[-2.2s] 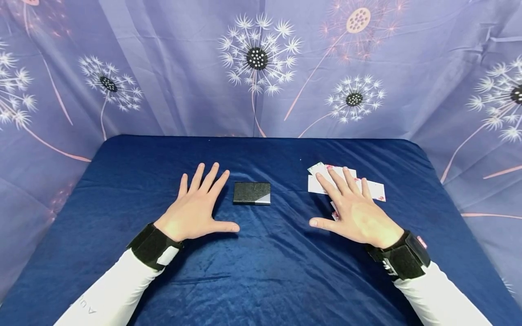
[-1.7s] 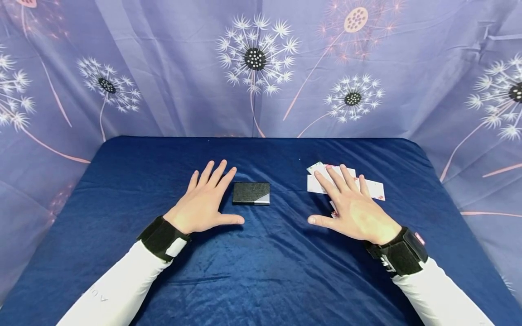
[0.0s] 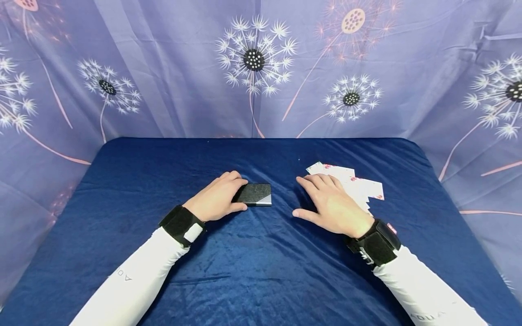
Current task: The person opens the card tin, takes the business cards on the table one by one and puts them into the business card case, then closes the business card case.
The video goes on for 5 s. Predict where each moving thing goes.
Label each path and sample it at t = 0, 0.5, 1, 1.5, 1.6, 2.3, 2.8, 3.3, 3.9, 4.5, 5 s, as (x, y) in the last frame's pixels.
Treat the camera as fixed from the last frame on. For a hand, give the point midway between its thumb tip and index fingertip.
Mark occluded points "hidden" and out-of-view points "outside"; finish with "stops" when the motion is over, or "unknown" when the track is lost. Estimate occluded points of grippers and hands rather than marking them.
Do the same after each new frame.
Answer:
black and silver business card case: (254, 195) (262, 201) (267, 206) (268, 211) stops
left hand: (251, 196) (259, 203) (264, 210) (264, 214) (263, 215) (262, 216) (262, 216) (261, 217) (261, 216) (259, 212) (257, 201)
right hand: (298, 195) (285, 199) (283, 207) (284, 212) (284, 212) (284, 211) (284, 211) (284, 212) (283, 212) (283, 213) (290, 217)

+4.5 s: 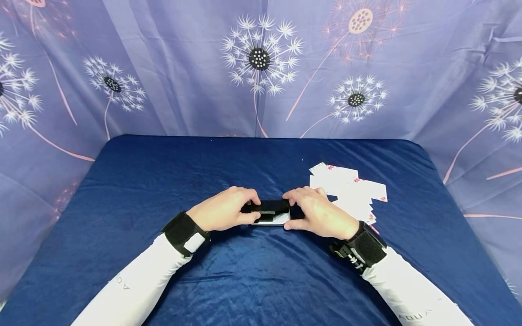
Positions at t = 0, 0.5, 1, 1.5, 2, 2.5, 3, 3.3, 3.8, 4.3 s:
left hand: (262, 212) (260, 201) (258, 190) (255, 187) (254, 189) (256, 186) (259, 195) (261, 202) (260, 207) (260, 208)
right hand: (286, 213) (293, 217) (290, 222) (291, 226) (290, 225) (290, 225) (290, 225) (290, 225) (291, 225) (303, 208)

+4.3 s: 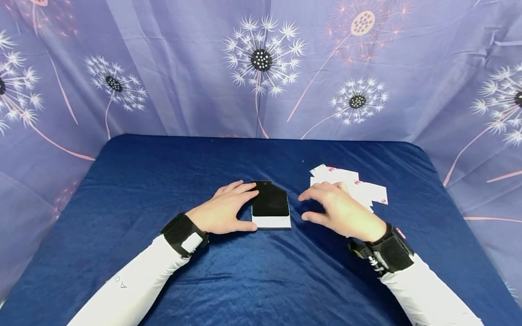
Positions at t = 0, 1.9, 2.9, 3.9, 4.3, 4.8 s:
white business card with red logo: (370, 192) (371, 191) (369, 184) (343, 178) (326, 174) (295, 183)
right hand: (304, 210) (384, 194) (391, 182) (365, 173) (348, 170) (315, 174)

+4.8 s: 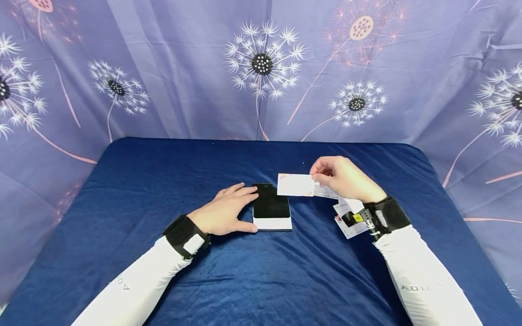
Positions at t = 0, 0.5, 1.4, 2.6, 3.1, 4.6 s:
white business card with red logo: (296, 185) (278, 192) (271, 200) (271, 213) (271, 216) (271, 218)
right hand: (316, 176) (297, 183) (289, 190) (289, 204) (287, 206) (355, 183)

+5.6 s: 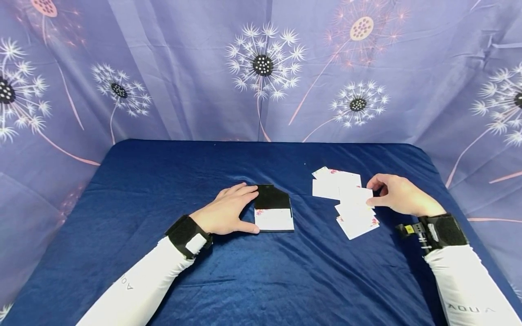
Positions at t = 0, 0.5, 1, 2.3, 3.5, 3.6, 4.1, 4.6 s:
plain white business card: (356, 198) (355, 197) (348, 190) (300, 194) (272, 201) (272, 202) (272, 208) (273, 211)
right hand: (369, 196) (373, 190) (368, 184) (319, 186) (289, 192) (289, 193) (288, 200) (289, 204)

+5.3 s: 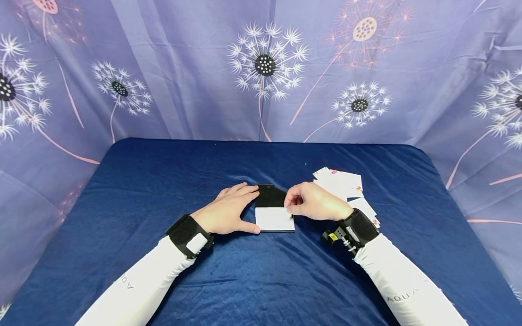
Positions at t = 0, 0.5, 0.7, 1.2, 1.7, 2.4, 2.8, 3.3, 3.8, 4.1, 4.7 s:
right hand: (289, 210) (290, 213) (290, 212) (292, 206) (318, 185) (351, 175) (354, 179) (356, 180) (360, 176) (361, 174) (353, 171)

